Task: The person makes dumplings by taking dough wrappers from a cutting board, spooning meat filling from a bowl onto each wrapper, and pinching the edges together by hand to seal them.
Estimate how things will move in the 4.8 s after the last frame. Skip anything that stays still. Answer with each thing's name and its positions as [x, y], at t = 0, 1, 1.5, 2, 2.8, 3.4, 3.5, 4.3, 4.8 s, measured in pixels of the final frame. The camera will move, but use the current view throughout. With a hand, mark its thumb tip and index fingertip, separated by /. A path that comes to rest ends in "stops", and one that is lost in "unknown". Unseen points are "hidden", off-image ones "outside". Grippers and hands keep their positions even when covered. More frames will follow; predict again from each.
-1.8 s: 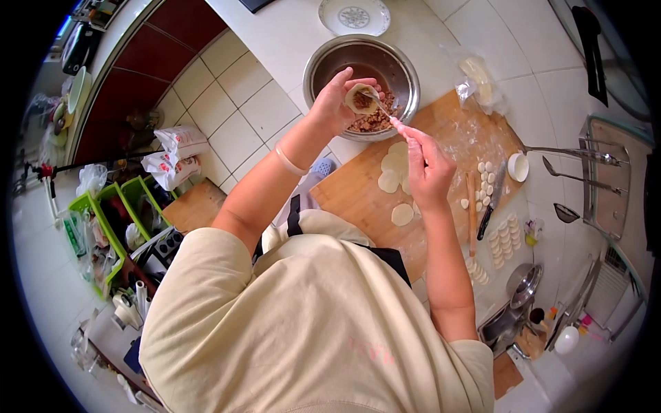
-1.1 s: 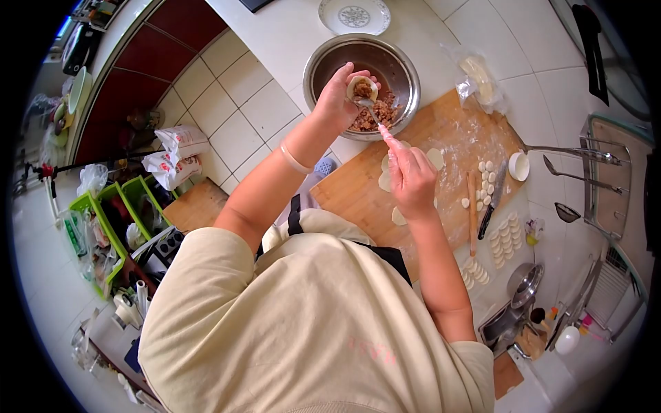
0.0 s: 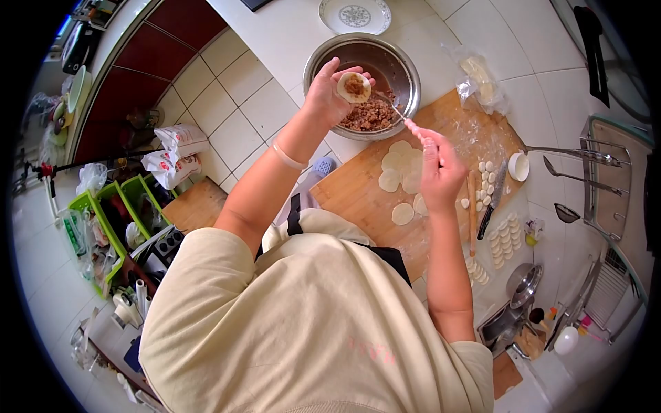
metal spoon with pink handle: [405, 120] [392, 120] [367, 123] hidden hidden hidden hidden hidden hidden
dumpling wrapper with meat filling: [354, 88] [361, 94] [346, 101] [377, 119] [390, 145] [407, 146] [411, 145] [417, 135] [422, 134]
left hand: [336, 60]/[361, 69] [345, 65]/[370, 75] [329, 76]/[350, 84] [364, 88]/[392, 101] [393, 159]/[406, 121] [409, 159]/[423, 114] [411, 160]/[424, 114] [420, 155]/[426, 108] [419, 141]/[428, 119]
right hand: [422, 141]/[417, 133] [424, 137]/[413, 131] [380, 130]/[380, 123] [387, 139]/[392, 134] [403, 144]/[406, 138] [419, 149]/[423, 143] [422, 149]/[426, 144] [413, 142]/[421, 130] [437, 147]/[447, 138]

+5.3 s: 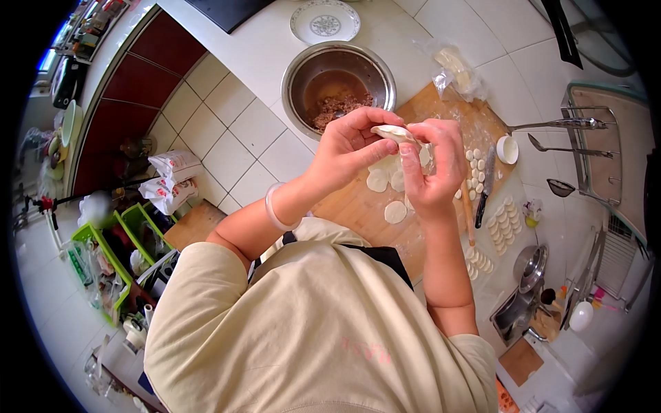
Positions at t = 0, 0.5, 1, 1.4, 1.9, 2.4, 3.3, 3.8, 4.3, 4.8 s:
dumpling wrapper with meat filling: [395, 134] [396, 131] [399, 133] [405, 145] [430, 179] [461, 220] [477, 214] [447, 192] [443, 197] [453, 205]
left hand: [390, 143]/[397, 120] [392, 137]/[398, 119] [391, 139]/[399, 120] [408, 156]/[406, 105] [424, 188]/[439, 129] [451, 217]/[462, 203] [455, 200]/[460, 183] [455, 186]/[457, 175] [452, 185]/[463, 192] [465, 194]/[473, 206]
right hand: [408, 137]/[415, 130] [415, 136]/[423, 132] [418, 140]/[425, 137] [413, 149]/[419, 136] [433, 179]/[440, 173] [455, 248]/[482, 174] [501, 209]/[468, 195] [466, 183]/[444, 181] [460, 185]/[447, 173] [465, 193]/[444, 183]

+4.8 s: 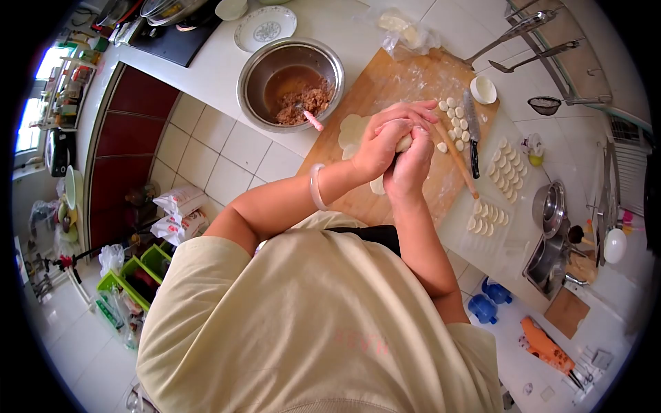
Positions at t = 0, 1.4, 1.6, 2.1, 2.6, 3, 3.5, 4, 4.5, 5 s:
dumpling wrapper with meat filling: [403, 141] [415, 123] [416, 114] [407, 115] [397, 132] [399, 98] [416, 133] [456, 207] [500, 232] [502, 218]
left hand: [409, 125]/[426, 136] [403, 131]/[404, 121] [406, 126]/[405, 117] [399, 133]/[400, 126] [390, 145]/[390, 143] [381, 145]/[382, 145] [384, 150]/[386, 148] [425, 150]/[428, 161] [383, 168]/[383, 161] [364, 167]/[364, 161]
right hand: [413, 127]/[384, 123] [410, 135]/[439, 108] [426, 135]/[433, 130] [416, 135]/[421, 125] [398, 139]/[400, 132] [402, 102]/[402, 100] [418, 138]/[416, 134] [456, 209]/[455, 205] [498, 230]/[501, 228] [458, 173]/[459, 166]

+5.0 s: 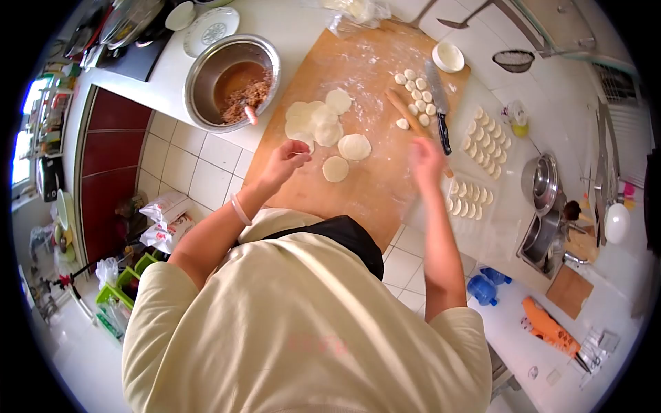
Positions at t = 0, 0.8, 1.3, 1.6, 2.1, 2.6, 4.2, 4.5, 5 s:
round dumpling wrapper: [303, 145] [303, 145] [303, 145] [303, 145] [303, 145] [303, 145] [303, 145] [304, 148] [281, 154]
round dumpling wrapper: [354, 147] [357, 155] [371, 193] stops
round dumpling wrapper: [335, 168] [337, 169] [324, 177] [316, 183] stops
round dumpling wrapper: [327, 131] [327, 131] [327, 131] [327, 133] [364, 130] [360, 124] stops
round dumpling wrapper: [338, 100] [338, 100] [338, 100] [338, 100] [338, 100] [340, 101] [319, 80] stops
left hand: [306, 156]/[307, 149] [328, 167]/[334, 152] [333, 179]/[342, 171] [305, 192]/[311, 182] [293, 172]/[296, 163] [297, 167]/[300, 158] unknown
right hand: [418, 150]/[418, 142] [362, 152]/[361, 147] [372, 178]/[372, 172] [325, 132]/[323, 123] [360, 128]/[362, 120] [343, 100]/[349, 88] [324, 128]/[319, 120] [326, 133]/[324, 129] [242, 122]/[242, 114]

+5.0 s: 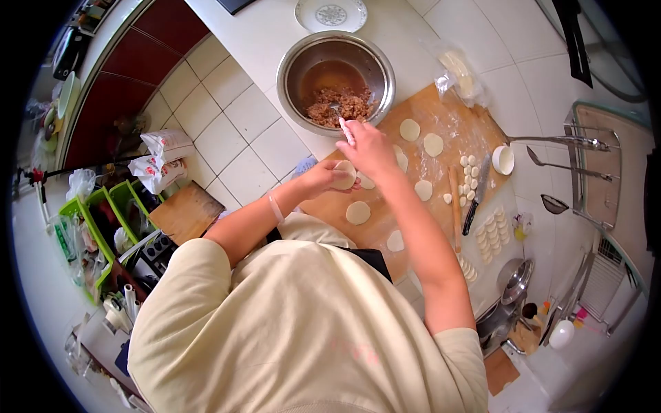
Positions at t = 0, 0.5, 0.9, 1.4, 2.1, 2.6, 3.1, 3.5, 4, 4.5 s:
metal spoon with pink handle: [342, 122] [343, 112] [335, 122] [355, 121] [374, 122] [377, 129] [381, 127] [377, 129] [371, 133] [379, 117]
round dumpling wrapper: [344, 174] [303, 155] [294, 147] [281, 114] [351, 96] [355, 100] [352, 99] [354, 99] [353, 100] [341, 104]
left hand: [350, 176]/[360, 174] [300, 143]/[311, 142] [286, 130]/[299, 131] [264, 98]/[282, 94] [321, 73]/[346, 75] [326, 73]/[359, 79] [323, 73]/[357, 79] [324, 74]/[357, 78] [323, 72]/[356, 78] [315, 81]/[345, 85]
right hand: [349, 141]/[350, 132] [353, 113]/[356, 121] [351, 120]/[349, 127] [370, 131]/[363, 136] [382, 147]/[384, 134] [392, 153]/[393, 137] [392, 154]/[390, 141] [392, 156]/[387, 143] [389, 157]/[385, 145] [394, 140]/[389, 130]

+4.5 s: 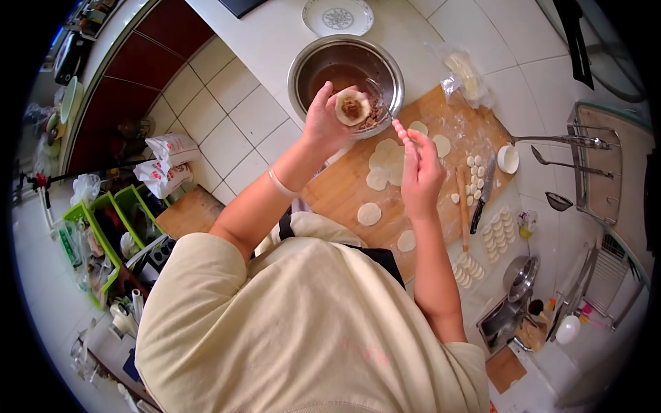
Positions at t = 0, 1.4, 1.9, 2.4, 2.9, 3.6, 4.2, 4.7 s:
metal spoon with pink handle: [395, 121] [369, 121] [369, 121] [369, 121] [369, 121] [369, 121] hidden hidden
round dumpling wrapper: [352, 107] [385, 152] [384, 158] [386, 160] [392, 157] [396, 153] [399, 146] [395, 140]
left hand: [330, 85]/[359, 89] [394, 158]/[401, 142] [394, 164]/[400, 138] [394, 173]/[406, 131] [393, 170]/[403, 130] [393, 166]/[406, 121] [401, 158]/[404, 113] [398, 153]/[401, 125]
right hand: [409, 143]/[404, 133] [401, 155]/[404, 153] [400, 160]/[404, 153] [399, 164]/[403, 155] [399, 162]/[404, 155] [395, 154]/[402, 147] [394, 146]/[406, 128] [409, 147]/[416, 142]

